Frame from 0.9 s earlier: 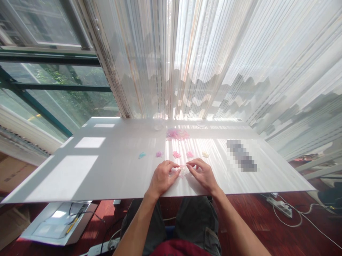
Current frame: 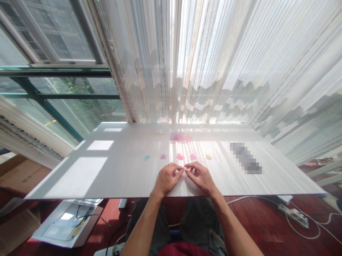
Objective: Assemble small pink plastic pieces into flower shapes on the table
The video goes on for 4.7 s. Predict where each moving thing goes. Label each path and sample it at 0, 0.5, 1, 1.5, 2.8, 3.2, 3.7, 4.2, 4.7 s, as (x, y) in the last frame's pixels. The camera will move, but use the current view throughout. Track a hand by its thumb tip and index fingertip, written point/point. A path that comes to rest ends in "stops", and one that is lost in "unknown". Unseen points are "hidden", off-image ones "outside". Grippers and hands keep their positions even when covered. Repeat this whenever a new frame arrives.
right hand: (185, 170)/(184, 167) (186, 170)/(184, 170) (187, 168)/(185, 169) (187, 167)/(186, 168) (187, 168)/(187, 171) (187, 169)/(187, 171) (188, 169)/(188, 171) (205, 156)/(204, 157) (213, 155)/(212, 156)

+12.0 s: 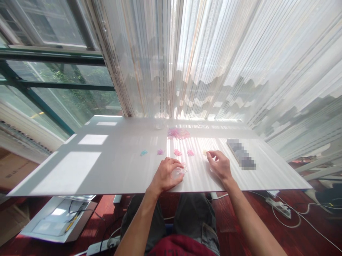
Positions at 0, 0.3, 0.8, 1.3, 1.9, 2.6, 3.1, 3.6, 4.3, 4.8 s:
small yellow bead: (207, 153) (189, 166) (184, 166) hidden hidden hidden hidden hidden hidden hidden
left hand: (181, 174)/(184, 169) (181, 175)/(184, 170) (180, 169)/(181, 168) (183, 176)/(183, 174) (181, 172)/(182, 171) (180, 167)/(181, 166) stops
right hand: (208, 154)/(206, 155) (191, 168)/(189, 168) (188, 168)/(183, 167) (187, 168)/(185, 168) (189, 167)/(185, 166) (186, 166)/(183, 165) (183, 166)/(183, 166) (183, 166)/(183, 167) (182, 168)/(182, 168) (185, 165)/(184, 164)

